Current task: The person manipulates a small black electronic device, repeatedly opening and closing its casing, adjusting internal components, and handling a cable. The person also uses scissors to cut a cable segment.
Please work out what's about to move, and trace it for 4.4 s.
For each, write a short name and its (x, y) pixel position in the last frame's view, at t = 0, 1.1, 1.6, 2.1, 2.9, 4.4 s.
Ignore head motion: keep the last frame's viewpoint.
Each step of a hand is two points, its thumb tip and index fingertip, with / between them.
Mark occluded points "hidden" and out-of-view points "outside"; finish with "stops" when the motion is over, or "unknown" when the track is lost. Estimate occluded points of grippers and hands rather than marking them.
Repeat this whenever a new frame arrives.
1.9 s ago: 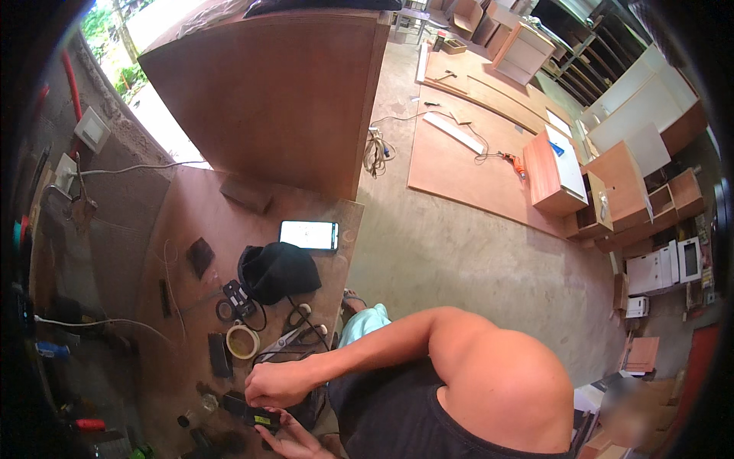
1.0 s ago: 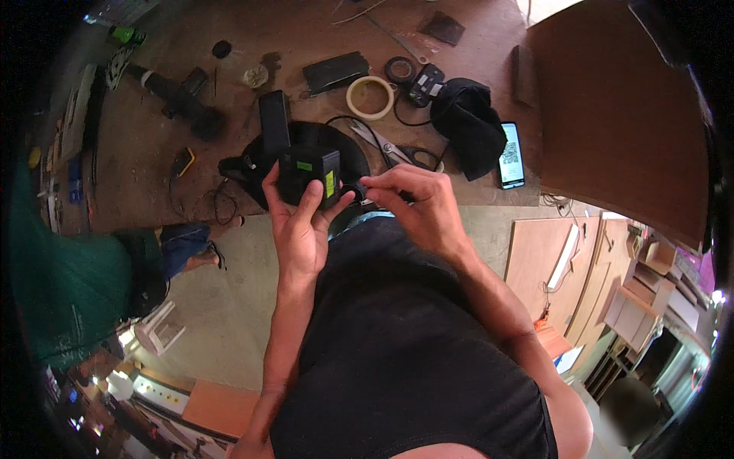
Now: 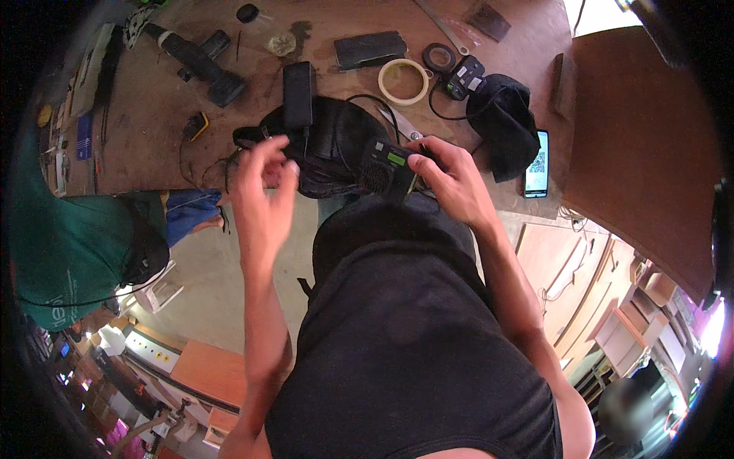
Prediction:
black electronic box with green labels: (388, 170) (383, 160) (382, 159) (354, 160) (327, 144) (296, 139)
black braided cable: (388, 109) (388, 109) (388, 109) (388, 109) (388, 109) (564, 97)
left hand: (304, 168)/(287, 137) (309, 133)/(292, 101) (321, 128)/(294, 99) (366, 177)/(325, 131) (335, 155)/(306, 123) (285, 147)/(284, 127)
right hand: (411, 158)/(411, 153) (410, 149)/(407, 145) (409, 152)/(403, 148) (385, 170)/(377, 149) (401, 184)/(398, 167) (664, 159)/(687, 168)

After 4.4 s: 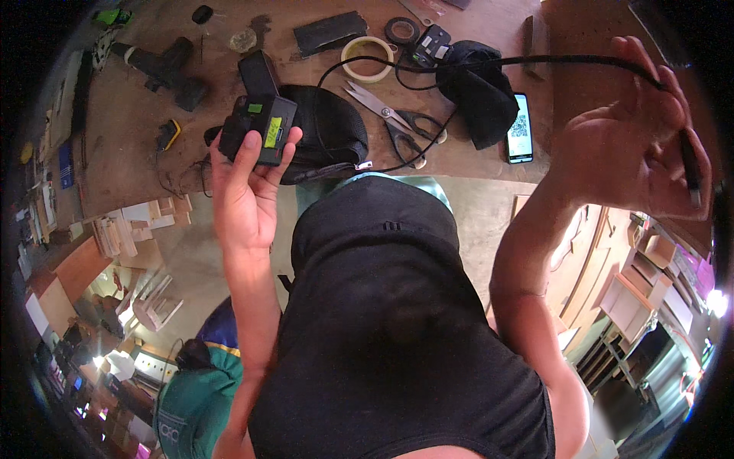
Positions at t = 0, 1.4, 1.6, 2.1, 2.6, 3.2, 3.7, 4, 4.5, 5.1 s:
black electronic box with green labels: (258, 127) (277, 129) (278, 133) (281, 134) stops
black braided cable: (539, 59) (366, 76) stops
left hand: (246, 136)/(246, 118) (291, 139)/(250, 115) (294, 140)/(252, 117) (295, 140)/(256, 119) (303, 140)/(260, 121) stops
right hand: (648, 86)/(675, 95) (338, 144)/(341, 130) (338, 147)/(340, 134) (336, 153)/(345, 146) (335, 151)/(339, 141) (334, 150)/(337, 140) (334, 157)/(341, 152) stops

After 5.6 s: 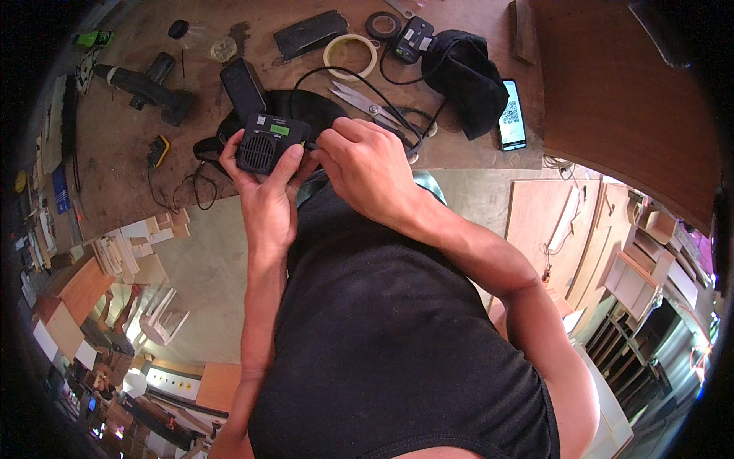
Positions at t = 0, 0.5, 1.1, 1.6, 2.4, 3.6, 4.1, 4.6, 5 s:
black electronic box with green labels: (272, 143) (271, 142) (270, 143) (275, 141) (286, 130) (301, 114) (338, 101) stops
black braided cable: (357, 77) (355, 75) (355, 75) (365, 77) (414, 132) stops
black-handled scissors: (377, 110) (377, 110) (377, 110) (377, 110) (377, 110) (417, 126) (422, 125) (450, 109) (500, 97)
left hand: (296, 147)/(245, 131) (294, 147)/(246, 128) (297, 149)/(244, 130) (301, 150)/(245, 132) (303, 137)/(266, 120) (297, 142)/(257, 104) (367, 55)/(365, 43) (367, 63)/(361, 51) (416, 46)/(409, 19)
right hand: (324, 161)/(331, 153) (323, 158)/(330, 151) (322, 158)/(329, 151) (320, 158)/(326, 149) (431, 141)/(432, 137) (435, 154)/(443, 140) (434, 151)/(444, 134) (439, 136)/(452, 121) (455, 118)/(458, 111)

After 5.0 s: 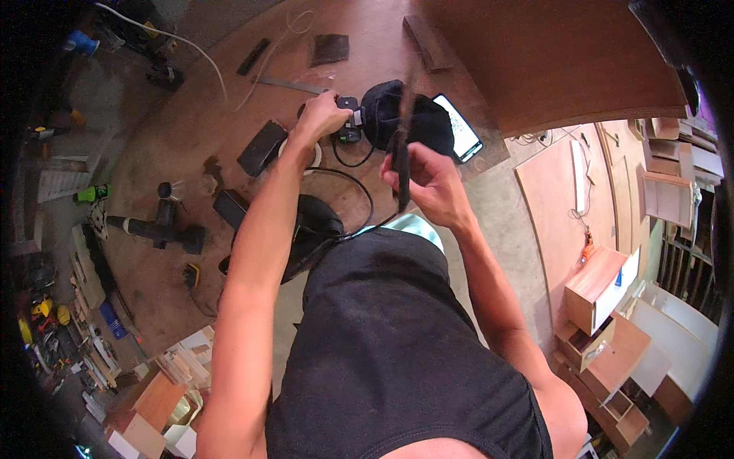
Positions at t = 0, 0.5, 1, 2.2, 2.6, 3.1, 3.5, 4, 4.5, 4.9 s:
black-handled scissors: (403, 143) (393, 201) (389, 199) (441, 203) (430, 195) (394, 181) stops
black camera module with white stickers: (349, 119) (358, 128) (363, 130) (349, 126) (344, 121) (344, 121) (340, 120) (342, 106) (357, 72) (374, 51)
black cap: (409, 119) (409, 119) (409, 119) (409, 119) (409, 119) (409, 119) (411, 106) (395, 136) (380, 131) (379, 120)
strip of black tape: hidden hidden hidden hidden hidden hidden hidden (324, 130) (346, 141) (357, 166)
left hand: (350, 113)/(335, 91) (353, 115)/(352, 111) (362, 119)/(363, 112) (349, 125)/(334, 104) (339, 131)/(334, 123) (324, 128)/(322, 129) (320, 131)/(324, 130) (309, 134)/(315, 135) (334, 159)/(335, 158) (348, 188)/(352, 181)
right hand: (388, 174)/(390, 166) (396, 208)/(403, 230) (398, 207)/(404, 229) (448, 222)/(460, 214) (431, 216)/(446, 204) (380, 166)/(377, 132) (350, 151)/(323, 92) (350, 142)/(323, 81) (353, 105)/(358, 29) (357, 75)/(382, 22)

